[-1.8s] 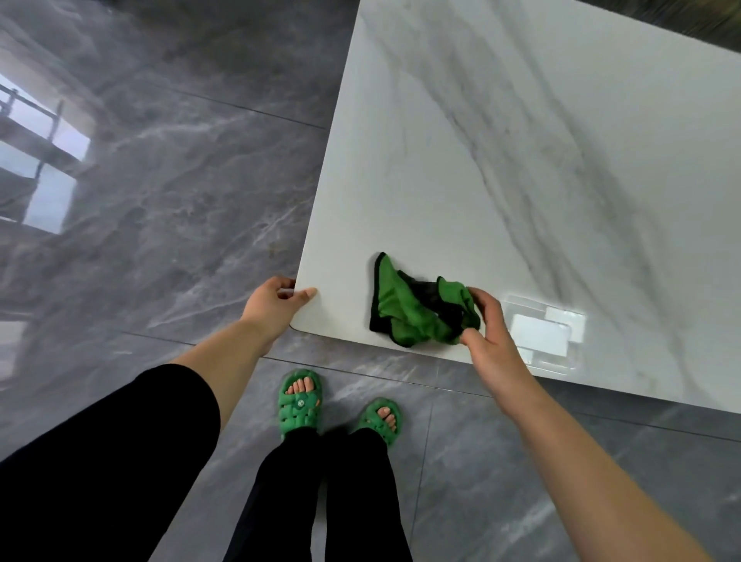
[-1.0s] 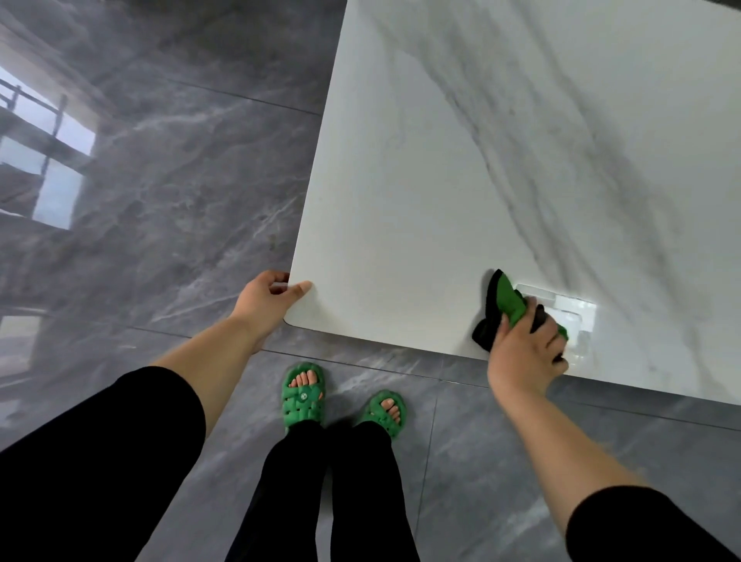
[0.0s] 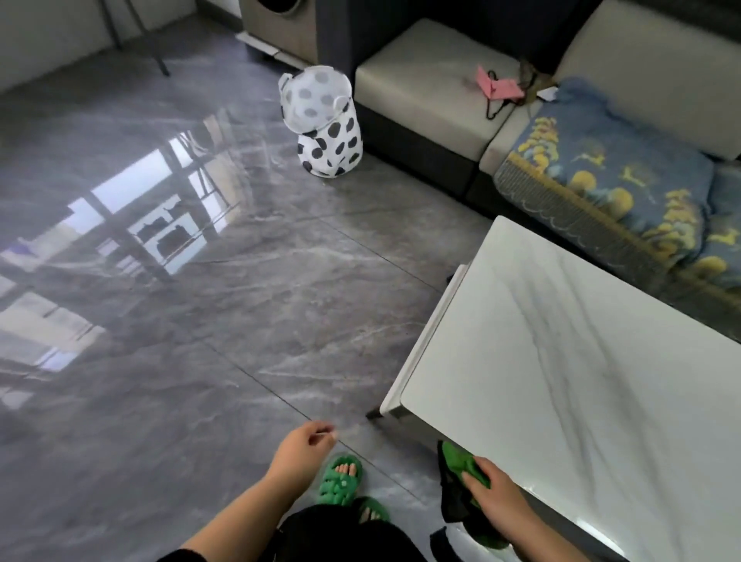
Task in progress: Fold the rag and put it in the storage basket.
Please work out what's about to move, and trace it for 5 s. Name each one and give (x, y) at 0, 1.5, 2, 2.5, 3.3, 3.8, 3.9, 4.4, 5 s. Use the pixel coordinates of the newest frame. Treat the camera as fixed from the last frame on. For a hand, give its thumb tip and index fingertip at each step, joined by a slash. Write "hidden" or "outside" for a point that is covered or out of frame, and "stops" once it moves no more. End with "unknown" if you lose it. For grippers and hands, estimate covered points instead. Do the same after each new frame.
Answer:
green and black rag: (465, 492) (234, 251) (171, 120) (229, 95) outside outside outside outside outside
left hand: (335, 435)/(334, 431) (64, 252)/(70, 261) (50, 146)/(55, 158) (101, 55)/(101, 67) outside/(115, 3) outside outside outside outside
right hand: (462, 477)/(462, 462) (230, 242)/(238, 243) (164, 109)/(170, 112) (227, 85)/(235, 92) outside outside outside outside outside

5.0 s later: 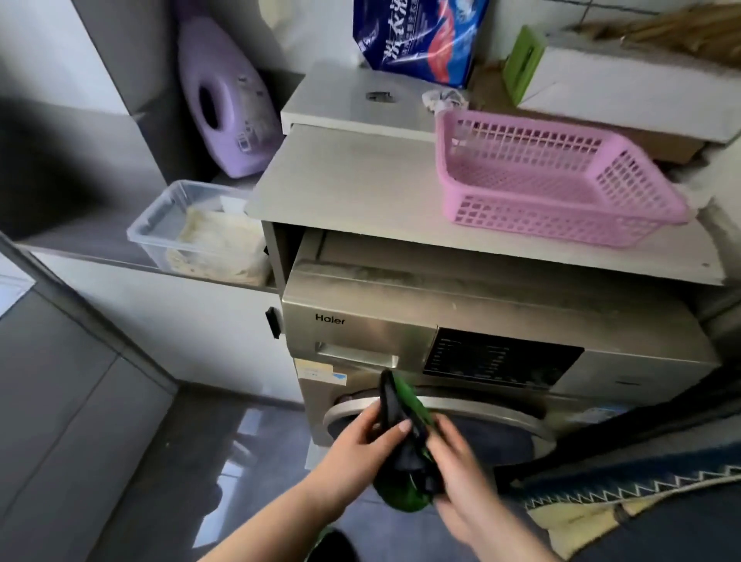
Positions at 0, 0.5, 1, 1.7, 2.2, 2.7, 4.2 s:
green and black rag: (404, 446) (387, 335) (320, 251) (264, 271) (322, 284) (297, 239) (283, 260)
left hand: (408, 426)/(412, 409) (362, 297)/(378, 292) (240, 227)/(249, 196) (165, 137)/(200, 140) (160, 172)/(183, 193) (162, 194)/(165, 175) (272, 219)/(284, 209)
right hand: (413, 428)/(405, 419) (398, 333)/(396, 288) (390, 197)/(366, 208) (380, 142)/(360, 175) (374, 206)/(355, 211) (395, 157)/(401, 137) (294, 215)/(302, 208)

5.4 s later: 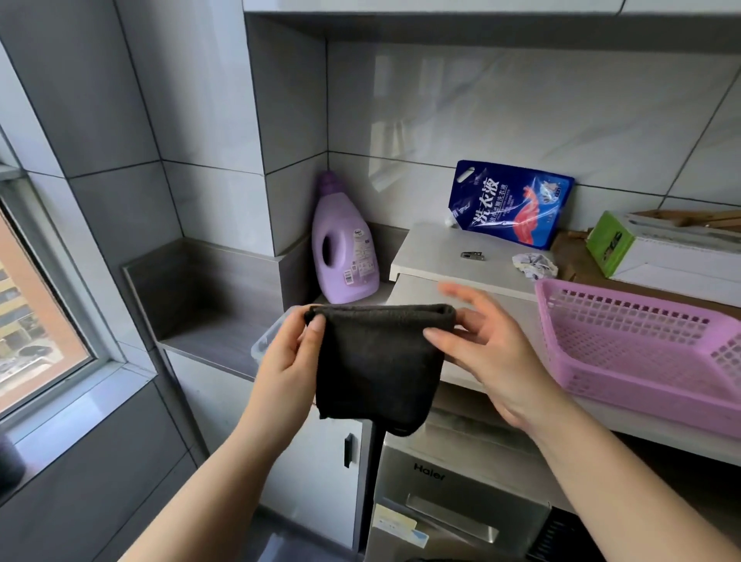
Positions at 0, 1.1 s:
green and black rag: (377, 363) (665, 362)
left hand: (324, 314)/(339, 319) (608, 279)/(620, 275)
right hand: (424, 337)/(430, 299) (728, 354)/(713, 331)

